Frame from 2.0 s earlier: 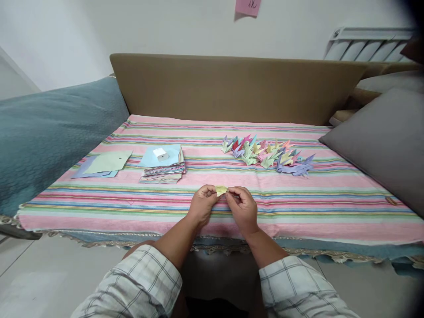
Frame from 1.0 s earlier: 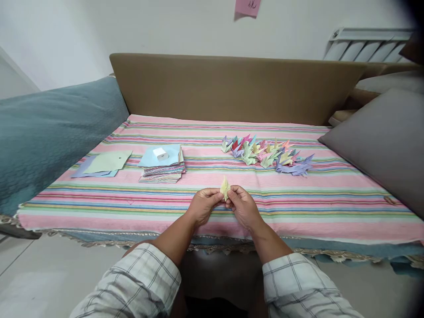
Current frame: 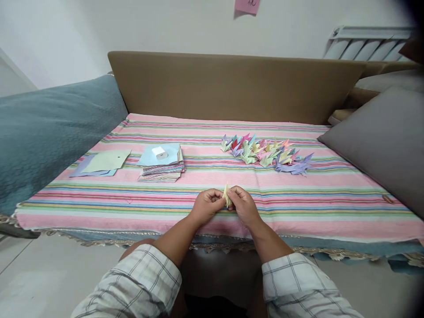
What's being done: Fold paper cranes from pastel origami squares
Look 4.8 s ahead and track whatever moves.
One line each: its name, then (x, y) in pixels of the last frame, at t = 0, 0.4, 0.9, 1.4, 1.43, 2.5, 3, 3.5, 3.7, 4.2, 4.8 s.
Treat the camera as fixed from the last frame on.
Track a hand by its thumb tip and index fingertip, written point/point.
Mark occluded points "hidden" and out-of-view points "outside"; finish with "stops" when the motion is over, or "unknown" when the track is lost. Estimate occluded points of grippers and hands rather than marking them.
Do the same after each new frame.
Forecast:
pale yellow paper crane: (227, 195) (225, 194) (224, 190) (222, 188) (222, 188) (220, 186) (224, 187) (224, 187) (222, 187) (221, 188) (225, 191)
left hand: (230, 200)/(225, 200) (229, 195)/(224, 198) (227, 193)/(221, 197) (227, 192)/(220, 195) (226, 192)/(220, 195) (224, 191)/(218, 192) (225, 195)/(220, 185) (226, 194)/(219, 193) (226, 194)/(221, 193) (225, 194)/(220, 196) (228, 200)/(218, 199)
right hand: (227, 190)/(229, 198) (227, 189)/(228, 194) (226, 191)/(225, 192) (225, 191)/(225, 191) (225, 191)/(225, 191) (225, 194)/(222, 190) (225, 194)/(225, 189) (224, 195)/(224, 191) stops

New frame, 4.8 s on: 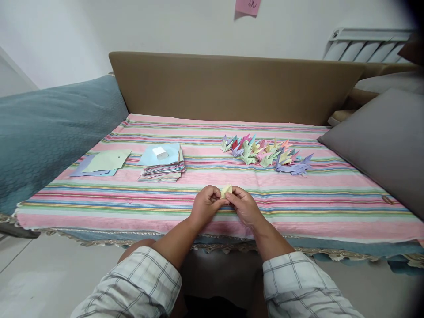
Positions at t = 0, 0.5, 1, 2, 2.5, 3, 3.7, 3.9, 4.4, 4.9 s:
left hand: (229, 201)/(219, 200) (225, 194)/(222, 194) (225, 191)/(220, 195) (226, 193)/(220, 195) (223, 191)/(219, 196) (231, 205)/(223, 196) (228, 200)/(223, 196) stops

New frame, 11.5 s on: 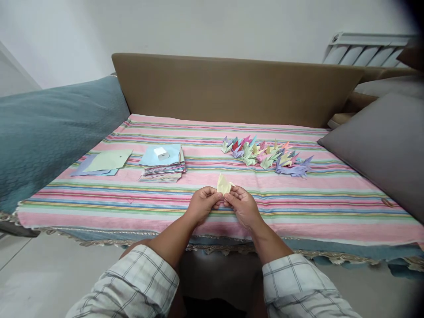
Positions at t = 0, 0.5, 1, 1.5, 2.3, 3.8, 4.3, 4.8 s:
left hand: (225, 193)/(218, 197) (223, 195)/(216, 194) (220, 195)/(221, 198) (221, 197)/(220, 203) (219, 199)/(219, 202) (221, 187)/(220, 200) stops
right hand: (225, 195)/(225, 189) (221, 197)/(223, 193) (226, 196)/(224, 193) (229, 193)/(225, 190) (228, 192)/(225, 194) (227, 187)/(227, 197) (229, 186)/(229, 195) (234, 184)/(232, 191)

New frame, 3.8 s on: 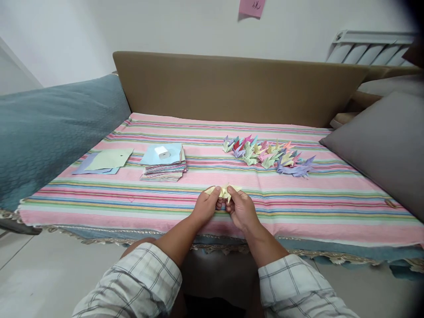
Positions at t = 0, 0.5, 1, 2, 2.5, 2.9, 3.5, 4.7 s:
pale yellow paper crane: (224, 193) (224, 191) (225, 189) (222, 181) (226, 183) (251, 170) (300, 174) (291, 170)
left hand: (222, 186)/(222, 200) (221, 184)/(222, 196) (221, 185)/(222, 196) (212, 181)/(213, 187) (220, 186)/(220, 193) (216, 183)/(219, 193) (220, 186)/(222, 194) (223, 188)/(223, 197)
right hand: (228, 186)/(228, 196) (230, 185)/(231, 195) (235, 183)/(233, 190) (242, 182)/(239, 183) (231, 189)/(229, 187) (257, 177)/(255, 177) (306, 180)/(302, 181) (297, 174)/(293, 177)

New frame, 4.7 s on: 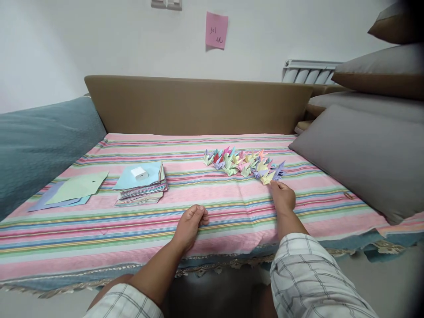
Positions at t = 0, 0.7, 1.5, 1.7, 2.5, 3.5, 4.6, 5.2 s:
left hand: (204, 206)/(206, 214) (205, 206)/(207, 215) (202, 205)/(203, 212) (177, 194)/(178, 196) (148, 188)/(150, 186) (153, 187)/(154, 189) (144, 185)/(146, 187) (148, 185)/(150, 186)
right hand: (273, 181)/(271, 184) (275, 182)/(273, 183) (277, 187)/(282, 180) (250, 190)/(250, 185) (225, 200)/(224, 198) (223, 201)/(222, 199) (222, 202)/(219, 200) (161, 192)/(159, 185)

